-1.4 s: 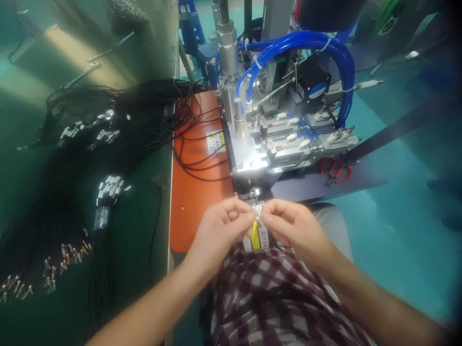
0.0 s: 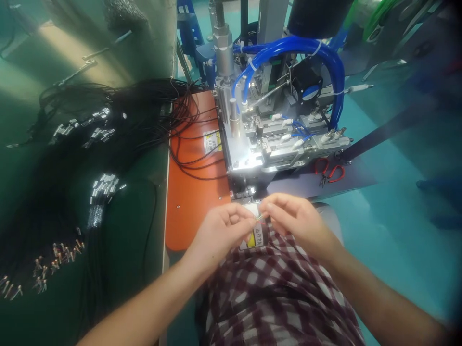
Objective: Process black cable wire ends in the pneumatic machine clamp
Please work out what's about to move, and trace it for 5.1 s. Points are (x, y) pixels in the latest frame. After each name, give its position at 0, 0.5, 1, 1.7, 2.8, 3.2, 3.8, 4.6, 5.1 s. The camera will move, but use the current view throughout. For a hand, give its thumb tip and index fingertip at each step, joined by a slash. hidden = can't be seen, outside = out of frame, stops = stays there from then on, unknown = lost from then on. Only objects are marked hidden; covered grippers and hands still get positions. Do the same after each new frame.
single black cable: (257, 218) (256, 217) (257, 218) (252, 192) (250, 190) stops
left hand: (256, 222)/(253, 228) (256, 219)/(253, 226) (258, 221)/(255, 228) (244, 197)/(250, 197) (239, 197)/(247, 190) stops
right hand: (261, 206)/(262, 217) (262, 205)/(263, 219) (257, 213)/(265, 224) (262, 183)/(269, 195) (256, 183)/(259, 194) stops

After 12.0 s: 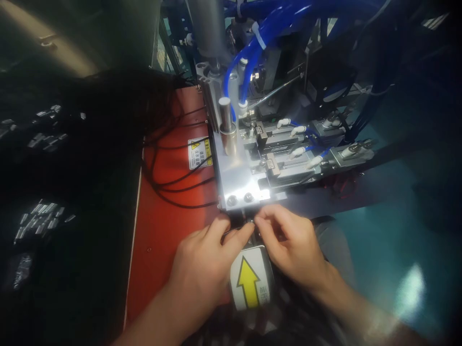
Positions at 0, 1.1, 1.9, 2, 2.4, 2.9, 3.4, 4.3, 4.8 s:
single black cable: (253, 221) (254, 224) (252, 224) (253, 224) (252, 225) (254, 224) (255, 224) (214, 239) (214, 240)
left hand: (232, 243)/(250, 224) (238, 243)/(249, 225) (235, 240)/(250, 226) (235, 240)/(249, 226) (233, 239)/(244, 227) (229, 237)/(248, 225) (233, 236)/(249, 222) (186, 250)/(200, 243) (184, 266)/(205, 241)
right hand: (260, 221)/(257, 225) (267, 224)/(264, 230) (261, 217)/(263, 232) (261, 219)/(263, 231) (260, 217)/(265, 233) (260, 217)/(266, 233) (261, 220)/(266, 232) (262, 221)/(268, 236) (261, 221)/(268, 236)

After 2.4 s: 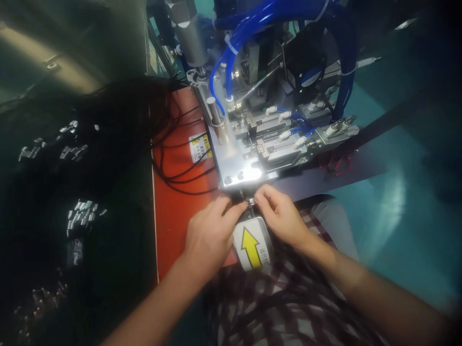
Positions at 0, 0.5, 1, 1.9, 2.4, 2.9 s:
single black cable: (249, 202) (251, 201) (252, 201) (219, 215) (218, 216) (223, 214)
left hand: (233, 213)/(243, 204) (231, 212)/(246, 203) (234, 211)/(248, 200) (197, 224)/(207, 220) (197, 237)/(212, 218) (202, 235)/(213, 215)
right hand: (256, 194)/(261, 207) (256, 195)/(262, 208) (257, 197)/(262, 207) (257, 197)/(264, 209) (257, 197)/(263, 209) (270, 210)/(254, 205)

